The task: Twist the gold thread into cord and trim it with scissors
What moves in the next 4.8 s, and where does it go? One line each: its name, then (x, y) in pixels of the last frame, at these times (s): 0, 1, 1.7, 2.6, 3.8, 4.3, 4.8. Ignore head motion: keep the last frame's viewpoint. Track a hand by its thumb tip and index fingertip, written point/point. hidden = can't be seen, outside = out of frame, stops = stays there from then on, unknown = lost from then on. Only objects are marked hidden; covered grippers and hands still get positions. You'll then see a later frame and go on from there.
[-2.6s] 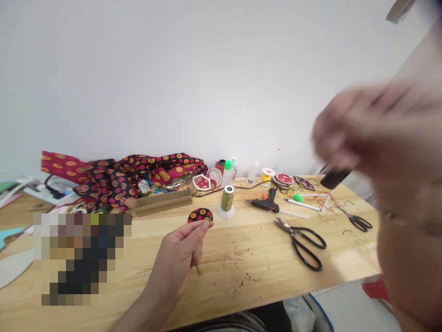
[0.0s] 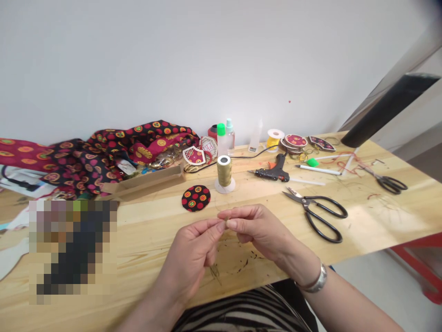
gold thread cord: (222, 231) (228, 230) (227, 233) (213, 224) (205, 206) (212, 221) (225, 227)
left hand: (228, 221)/(231, 225) (229, 224)/(233, 234) (227, 231)/(233, 231) (209, 216)/(211, 215) (158, 207)/(160, 203) (149, 214)/(145, 218) (223, 221)/(233, 205)
right hand: (225, 224)/(218, 217) (227, 217)/(234, 226) (226, 219)/(225, 222) (215, 226)/(219, 242) (233, 204)/(230, 213) (231, 212)/(228, 221) (229, 221)/(223, 235)

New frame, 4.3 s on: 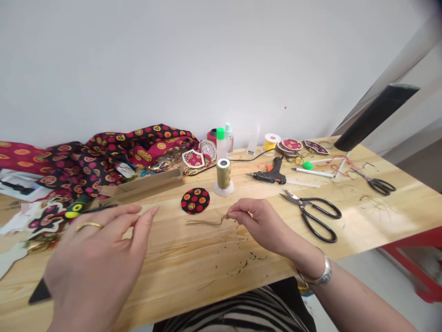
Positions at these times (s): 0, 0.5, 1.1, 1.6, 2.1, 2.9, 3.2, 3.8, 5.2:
gold thread cord: (213, 222) (225, 228) (223, 225) (215, 230) (217, 232) (216, 229) (213, 230) (206, 229) (202, 233)
large black scissors: (309, 210) (309, 210) (309, 210) (309, 210) (308, 209) (299, 234) (269, 255) (247, 254) (270, 283)
left hand: (151, 215)/(147, 220) (224, 222)/(233, 206) (218, 233)/(233, 221) (221, 231)/(224, 244) (220, 227)/(223, 232) (218, 226)/(220, 229) (215, 226)/(218, 228) (214, 230)/(216, 243) (191, 217)/(191, 214)
right hand: (231, 213)/(228, 222) (229, 222)/(223, 236) (230, 223)/(227, 234) (282, 202)/(280, 200) (318, 211)/(312, 204) (293, 244)/(279, 228) (258, 274)/(265, 268) (238, 270)/(255, 265) (271, 285)/(279, 274)

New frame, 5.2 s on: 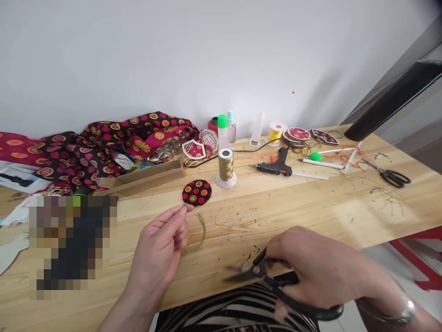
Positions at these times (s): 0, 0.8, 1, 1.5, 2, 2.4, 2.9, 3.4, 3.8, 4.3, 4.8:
gold thread cord: (203, 227) (202, 230) (202, 231) (201, 230) (208, 228) (212, 229) (212, 229) (212, 230) (211, 229) (209, 230) (204, 235)
large black scissors: (276, 281) (313, 201) stops
left hand: (191, 210)/(192, 207) (195, 210)/(197, 211) (193, 212)/(196, 211) (194, 213)/(197, 213) (206, 216)/(210, 215) (212, 217)/(215, 217) (211, 217)/(216, 219) (213, 220)/(216, 220) (211, 217)/(215, 218) (207, 215)/(210, 218) (196, 214)/(198, 212)
right hand: (275, 279)/(284, 268) (273, 200)/(271, 197) (221, 219)/(221, 221) (219, 219)/(217, 223) (221, 219)/(221, 226) (215, 223)/(213, 231) (213, 224)/(212, 231) (212, 223)/(210, 231) (213, 223)/(212, 232) (226, 214)/(220, 212) (228, 220)/(225, 225)

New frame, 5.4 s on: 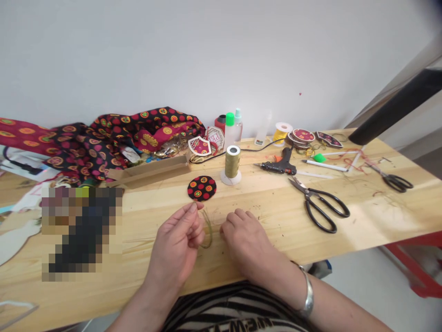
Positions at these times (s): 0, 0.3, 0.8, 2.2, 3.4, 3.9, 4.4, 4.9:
gold thread cord: (209, 227) (210, 227) (228, 223) (220, 246) (232, 223) (226, 249) (241, 235) (227, 228)
left hand: (202, 206)/(203, 207) (204, 207)/(206, 207) (230, 219)/(230, 225) (212, 210)/(213, 211) (228, 216)/(226, 215) (228, 226)/(237, 234) (240, 240)/(255, 238) (228, 215)/(233, 214)
right hand: (227, 234)/(225, 238) (240, 205)/(242, 215) (239, 211)/(239, 219) (278, 196)/(278, 205) (243, 214)/(240, 220) (253, 209)/(248, 207) (237, 220)/(240, 228) (232, 230)/(228, 237)

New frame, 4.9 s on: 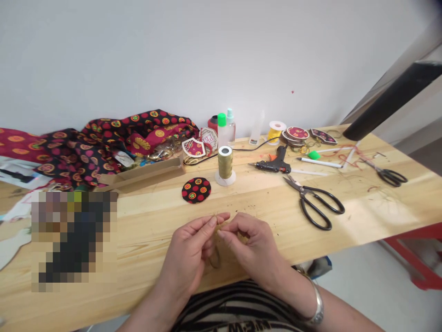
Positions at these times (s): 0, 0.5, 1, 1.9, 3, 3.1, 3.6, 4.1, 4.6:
gold thread cord: (219, 231) (218, 231) (218, 232) (222, 235) (229, 226) (229, 226) (227, 226) (229, 230) (230, 226)
left hand: (220, 217)/(226, 215) (219, 219)/(225, 218) (220, 220)/(225, 219) (229, 230)/(237, 231) (227, 226)/(235, 233) (229, 229)/(235, 234) (228, 230)/(228, 249) (229, 233)/(230, 252) (229, 233)/(230, 254)
right hand: (224, 232)/(220, 239) (224, 237)/(221, 249) (223, 239)/(217, 250) (225, 227)/(227, 231) (231, 216)/(233, 229) (230, 216)/(232, 229) (231, 213)/(231, 223) (231, 222)/(229, 226) (235, 217)/(235, 225)

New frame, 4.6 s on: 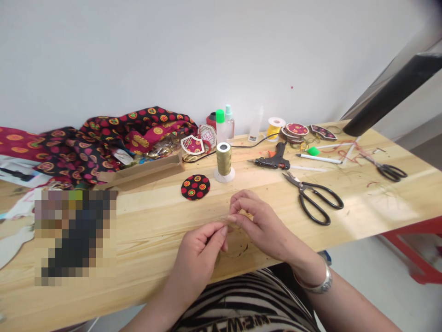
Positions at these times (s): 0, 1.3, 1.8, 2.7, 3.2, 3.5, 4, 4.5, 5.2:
gold thread cord: (229, 221) (228, 230) (210, 226) (195, 201) (200, 196) (214, 205) (220, 212) (219, 212) (213, 210)
left hand: (227, 228)/(228, 249) (231, 229)/(235, 232) (209, 208)/(209, 204) (159, 188)/(159, 191) (159, 198)/(162, 196) (152, 207)/(154, 189) (218, 216)/(230, 197) (212, 218)/(227, 213) (213, 213)/(217, 214)
right hand: (233, 212)/(233, 221) (220, 220)/(228, 225) (216, 199)/(201, 187) (220, 198)/(214, 209) (232, 189)/(226, 199) (230, 197)/(223, 209) (226, 208)/(218, 221) (227, 211)/(221, 221) (282, 183)/(279, 178)

